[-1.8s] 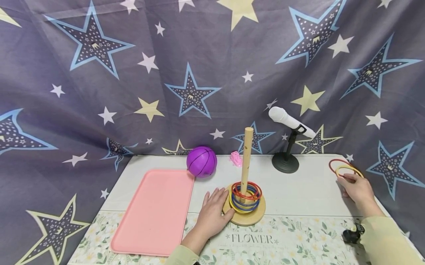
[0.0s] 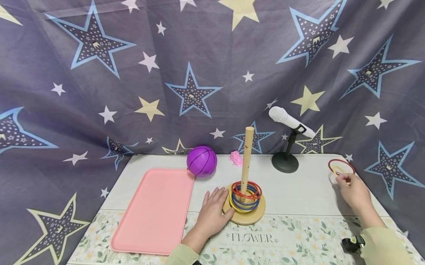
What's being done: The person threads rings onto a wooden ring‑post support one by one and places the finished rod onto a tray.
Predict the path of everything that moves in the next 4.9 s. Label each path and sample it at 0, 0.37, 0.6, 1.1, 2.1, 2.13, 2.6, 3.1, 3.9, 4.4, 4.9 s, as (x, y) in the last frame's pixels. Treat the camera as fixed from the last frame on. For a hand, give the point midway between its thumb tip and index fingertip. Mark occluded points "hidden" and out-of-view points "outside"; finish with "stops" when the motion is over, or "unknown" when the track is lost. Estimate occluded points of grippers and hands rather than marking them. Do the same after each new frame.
yellow plastic ring: (339, 174) (329, 172) (318, 165) (303, 158) (280, 147) (278, 147) (261, 138) (253, 141) (251, 143) (251, 154) (251, 170)
right hand: (334, 177) (331, 169) (324, 162) (314, 153) (289, 141) (287, 140) (272, 133) (264, 137) (260, 139) (260, 152) (259, 166)

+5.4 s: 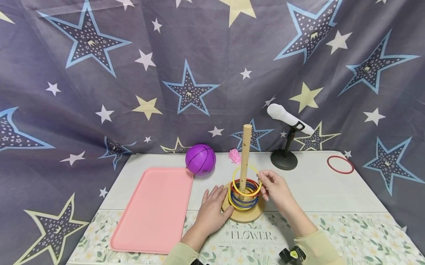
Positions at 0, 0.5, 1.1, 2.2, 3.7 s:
yellow plastic ring: (247, 180) (246, 189) stops
right hand: (254, 174) (252, 179) (254, 180) (300, 165) (330, 170)

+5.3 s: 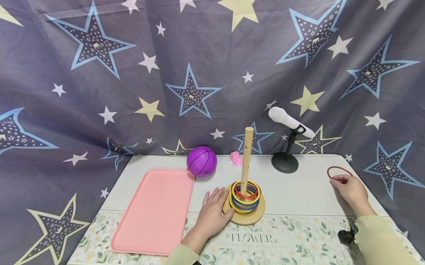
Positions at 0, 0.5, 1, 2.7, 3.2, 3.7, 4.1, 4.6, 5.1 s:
red plastic ring: (340, 175) (338, 176) (337, 175) (319, 169) (303, 164) (290, 160) (283, 155) (268, 147) (255, 140)
right hand: (329, 180) (329, 182) (329, 181) (318, 166) (306, 158) (296, 152) (292, 145) (276, 137) (265, 132)

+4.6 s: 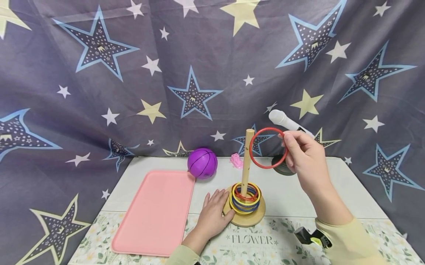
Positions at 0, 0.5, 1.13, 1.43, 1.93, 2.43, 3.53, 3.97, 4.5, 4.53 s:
red plastic ring: (268, 148) (256, 141) (252, 152) (251, 161) (253, 175) (252, 187) (250, 193) stops
right hand: (277, 138) (265, 133) (260, 145) (258, 154) (258, 167) (255, 179) (256, 179) (250, 174) (244, 173) (244, 173)

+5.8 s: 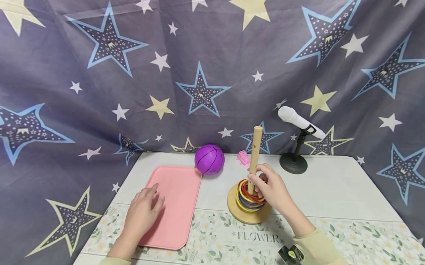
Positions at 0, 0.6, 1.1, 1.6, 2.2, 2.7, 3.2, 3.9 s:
yellow plastic ring: (253, 191) (245, 191) (228, 192) (205, 190) (186, 185) (175, 181) (175, 183) hidden
red plastic ring: (256, 191) (248, 190) (230, 190) (208, 189) (188, 182) (176, 179) (176, 180) hidden
wooden ring post with round base and stacked rings: (252, 184) (244, 183) (225, 182) (202, 181) (182, 174) (170, 172) (169, 173) hidden
left hand: (157, 189) (140, 195) (137, 197) stops
right hand: (244, 174) (236, 173) (218, 174) (193, 173) (172, 166) (160, 164) (158, 165) unknown

